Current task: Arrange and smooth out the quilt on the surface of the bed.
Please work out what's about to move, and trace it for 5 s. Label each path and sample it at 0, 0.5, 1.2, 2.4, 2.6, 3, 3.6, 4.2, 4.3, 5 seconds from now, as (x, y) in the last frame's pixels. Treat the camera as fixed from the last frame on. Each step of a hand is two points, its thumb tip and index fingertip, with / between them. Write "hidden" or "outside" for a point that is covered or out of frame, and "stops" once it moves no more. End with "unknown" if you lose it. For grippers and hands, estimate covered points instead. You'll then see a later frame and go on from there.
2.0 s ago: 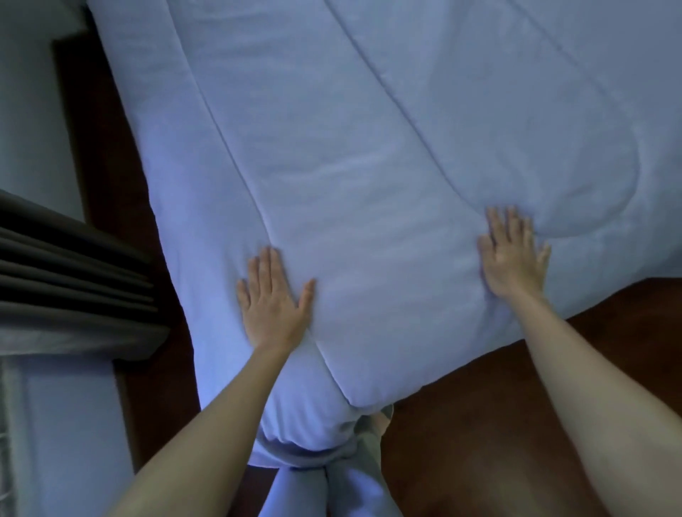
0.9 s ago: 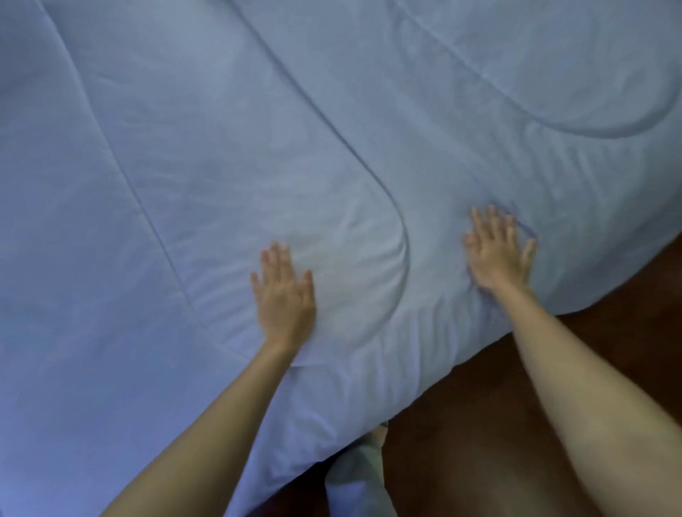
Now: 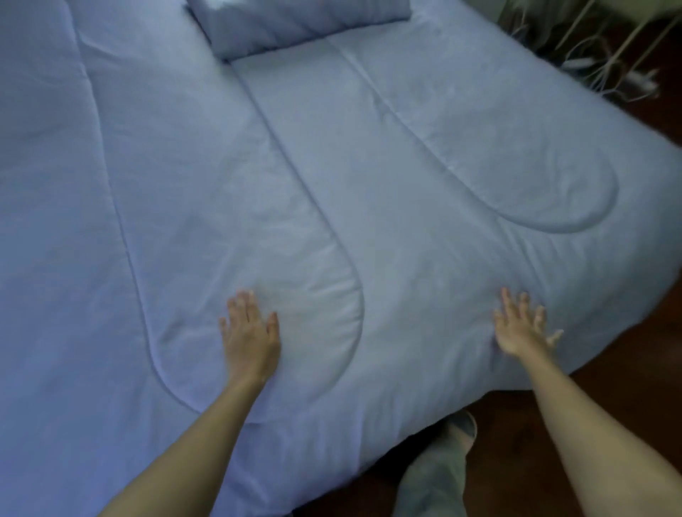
left hand: (279, 310)/(255, 294) (428, 273)/(394, 259) (499, 227)/(476, 211) (589, 177)/(551, 169) (616, 175)/(578, 166) outside/(664, 133) outside outside outside outside/(671, 13)
right hand: (506, 304)/(515, 289) (448, 225)/(435, 206) (600, 198)/(608, 190) (598, 157)/(588, 142) (658, 156)/(649, 147) outside outside outside outside outside

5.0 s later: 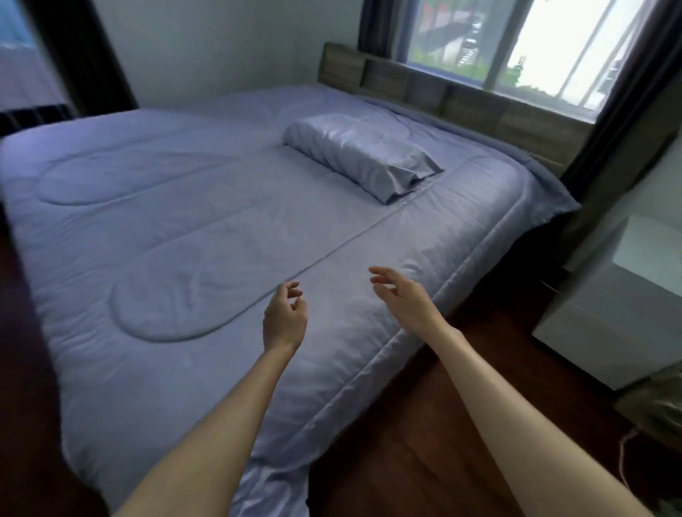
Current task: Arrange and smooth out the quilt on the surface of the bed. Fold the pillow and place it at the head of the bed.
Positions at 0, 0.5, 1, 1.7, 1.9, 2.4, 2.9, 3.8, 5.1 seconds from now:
left hand: (297, 299)/(297, 287) (282, 329)/(272, 321) (285, 327)/(261, 323) (399, 242)/(385, 240) (398, 242)/(381, 240) (397, 242)/(380, 241) (470, 195)/(457, 194) (470, 176)/(456, 175) (398, 164)/(387, 166)
right hand: (375, 286)/(367, 270) (329, 289)/(319, 282) (335, 289)/(324, 276) (465, 222)/(468, 220) (414, 228)/(404, 223) (469, 202)/(464, 196) (480, 195)/(474, 189) (486, 169)/(480, 165) (436, 144)/(430, 143)

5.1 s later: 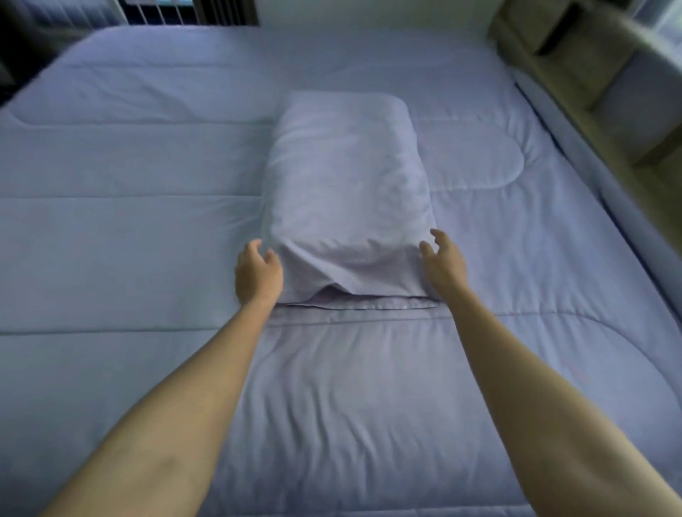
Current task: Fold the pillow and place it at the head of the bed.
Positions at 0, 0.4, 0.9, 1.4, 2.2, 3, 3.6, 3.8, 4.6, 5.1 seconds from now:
left hand: (268, 250)/(255, 240) (293, 228)/(269, 241) (273, 219)/(261, 224) (254, 361)/(245, 367) (288, 346)/(287, 326) (334, 338)/(335, 314) (290, 246)/(278, 224) (288, 246)/(276, 225) (333, 190)/(330, 176) (300, 226)/(267, 206)
right hand: (424, 244)/(433, 231) (401, 228)/(425, 235) (407, 223)/(417, 226) (419, 373)/(436, 386) (426, 338)/(437, 318) (413, 299)/(418, 274) (364, 266)/(369, 240) (337, 252)/(334, 230) (380, 188)/(380, 174) (383, 224)/(400, 207)

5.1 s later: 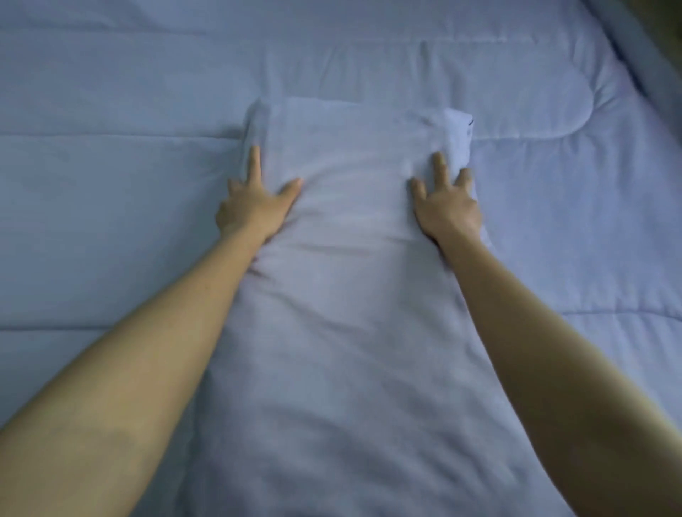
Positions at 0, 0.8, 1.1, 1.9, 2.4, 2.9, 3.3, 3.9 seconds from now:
lavender pillow: (357, 288) (357, 288) (357, 288) (386, 313) (646, 267) outside outside outside
left hand: (297, 185)/(251, 154) (246, 467)/(182, 459) (253, 369)/(219, 361) (297, 361)/(285, 334) (651, 301)/(592, 303) outside outside outside
right hand: (415, 185)/(439, 160) (520, 428)/(540, 425) (511, 355)/(508, 358) (527, 294)/(526, 299) outside outside outside outside

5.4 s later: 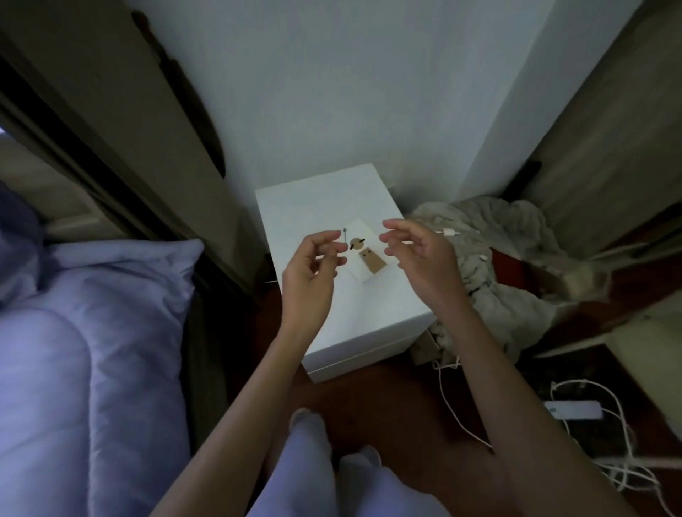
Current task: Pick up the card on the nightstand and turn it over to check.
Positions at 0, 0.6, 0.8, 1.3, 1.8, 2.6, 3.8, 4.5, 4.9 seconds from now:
white picture card with stand: (363, 250) (363, 250) (363, 250) (361, 248) (363, 248) (307, 74) (305, 76) (329, 93) (329, 123)
left hand: (328, 249)/(338, 235) (333, 240)/(323, 228) (350, 252)/(335, 243) (371, 265)/(346, 262) (352, 260)/(352, 267) (291, 96)/(280, 89) (281, 99)/(276, 84) (335, 107)/(318, 97) (354, 136)/(323, 129)
right hand: (389, 237)/(381, 222) (360, 230)/(356, 212) (366, 241)/(359, 224) (378, 251)/(372, 234) (376, 227)/(375, 220) (350, 56)/(341, 24) (349, 110)/(322, 80) outside/(324, 58) (345, 68)/(332, 87)

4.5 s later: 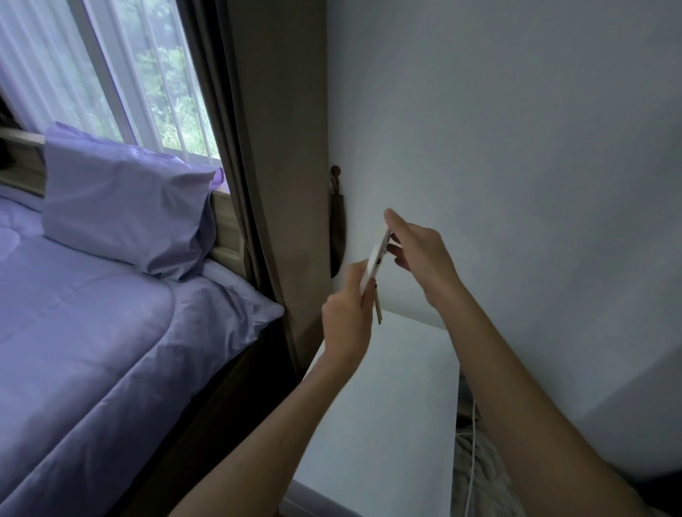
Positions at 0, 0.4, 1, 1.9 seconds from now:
white picture card with stand: (376, 267) (380, 285) (377, 328) (363, 356)
left hand: (370, 278)/(364, 265) (384, 305)/(371, 287) (343, 317)/(349, 311) (337, 355)/(343, 351)
right hand: (386, 213)/(384, 244) (409, 255)/(395, 262) (401, 296)/(395, 292) (380, 336)/(377, 333)

